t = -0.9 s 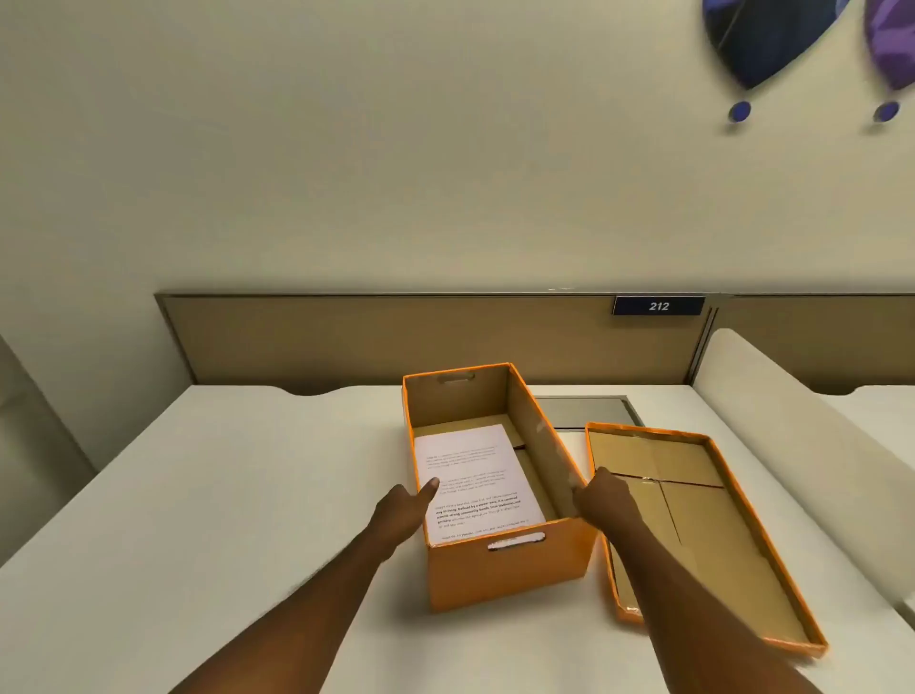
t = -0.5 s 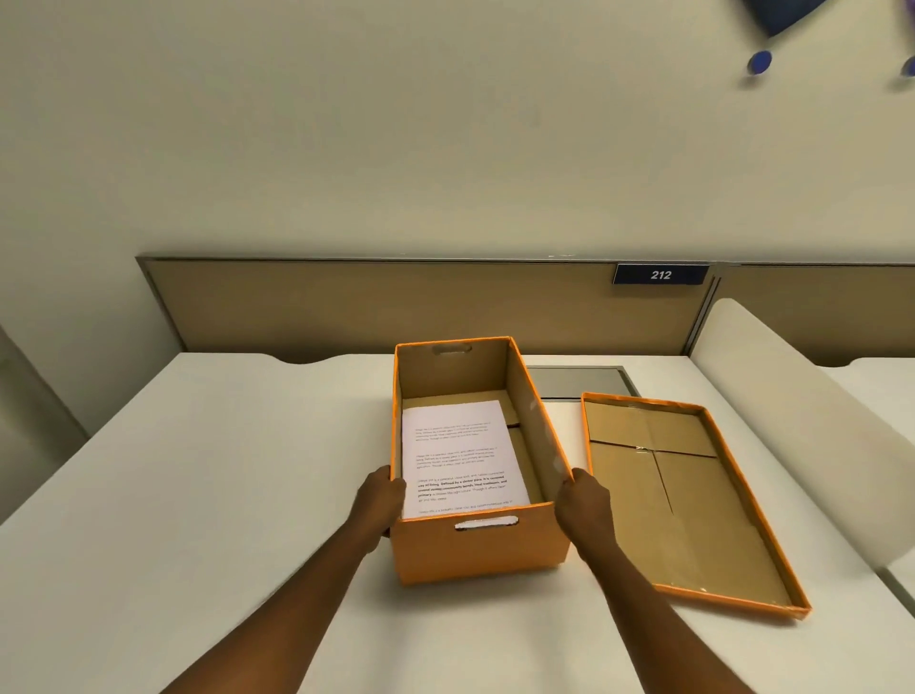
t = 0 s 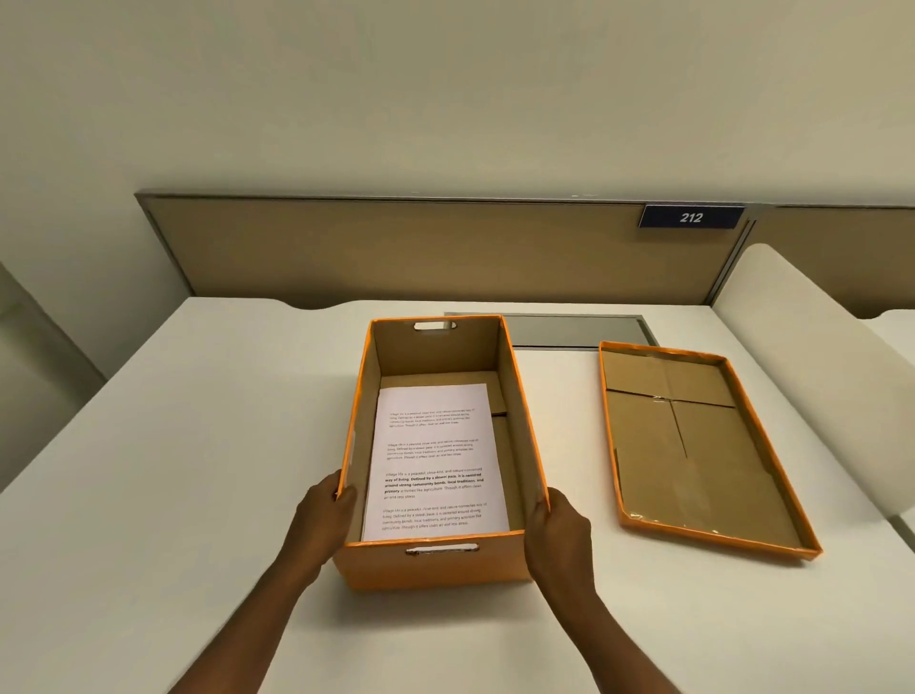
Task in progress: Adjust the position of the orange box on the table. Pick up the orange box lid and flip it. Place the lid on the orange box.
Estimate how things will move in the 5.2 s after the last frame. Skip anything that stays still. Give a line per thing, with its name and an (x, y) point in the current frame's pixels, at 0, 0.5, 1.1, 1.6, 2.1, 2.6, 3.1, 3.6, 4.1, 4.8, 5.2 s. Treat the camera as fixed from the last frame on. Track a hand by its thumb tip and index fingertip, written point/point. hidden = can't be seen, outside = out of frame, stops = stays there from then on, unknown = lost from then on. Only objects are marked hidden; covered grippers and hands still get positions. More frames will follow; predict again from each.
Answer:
orange box lid: (696, 444) (696, 444) (696, 444) (694, 453) (705, 461) (698, 439) (670, 374) (670, 299) (507, 349) (442, 404) (435, 422)
left hand: (356, 482)/(364, 484) (386, 460)/(352, 435) (396, 452)/(383, 431) (605, 504)/(600, 497) (647, 471)/(651, 507) (649, 476)/(648, 459) (594, 418)/(592, 400) (666, 303)/(625, 309) (479, 337)/(457, 314) (377, 423)/(354, 409) (364, 437)/(354, 426)
right hand: (545, 498)/(532, 518) (617, 512)/(645, 508) (622, 512)/(623, 509) (626, 525)/(624, 531) (643, 537)/(650, 541) (807, 523)/(836, 537) (838, 470)/(819, 486) (836, 364)/(811, 374) (486, 446)/(529, 366) (525, 441)/(538, 468) (510, 452)/(526, 473)

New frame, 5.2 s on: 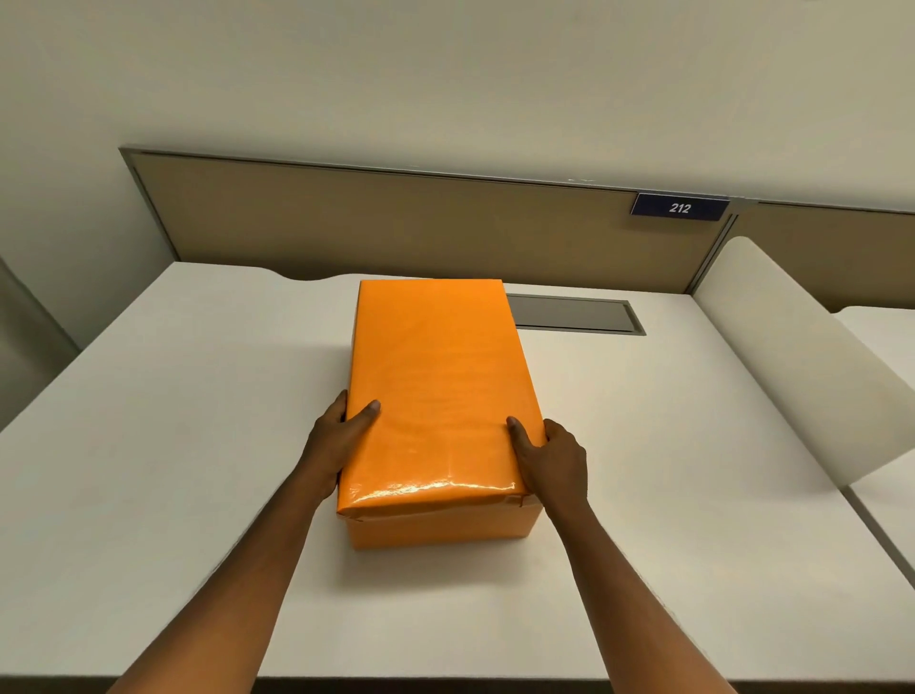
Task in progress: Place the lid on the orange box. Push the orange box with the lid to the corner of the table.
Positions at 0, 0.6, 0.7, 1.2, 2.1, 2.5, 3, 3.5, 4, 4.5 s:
orange cardboard box: (440, 527) (440, 527) (440, 527) (440, 527) (440, 527) (445, 514) (437, 531) (196, 401) (120, 353) (127, 346)
orange box lid: (437, 389) (437, 381) (436, 383) (439, 385) (440, 392) (440, 385) (433, 390) (234, 295) (161, 264) (171, 267)
left hand: (374, 397)/(361, 389) (373, 392)/(346, 376) (373, 392)/(345, 376) (369, 322)/(353, 320) (373, 325)/(358, 322) (366, 347)/(358, 380) (357, 386)/(349, 395) (157, 289)/(160, 296) (88, 259)/(93, 265) (99, 259)/(104, 264)
right hand: (514, 416)/(526, 437) (507, 413)/(535, 383) (508, 415)/(534, 384) (494, 340)/(514, 320) (494, 342)/(510, 324) (504, 347)/(523, 334) (519, 383)/(498, 396) (321, 291)/(313, 300) (238, 258)/(241, 268) (241, 263)/(245, 272)

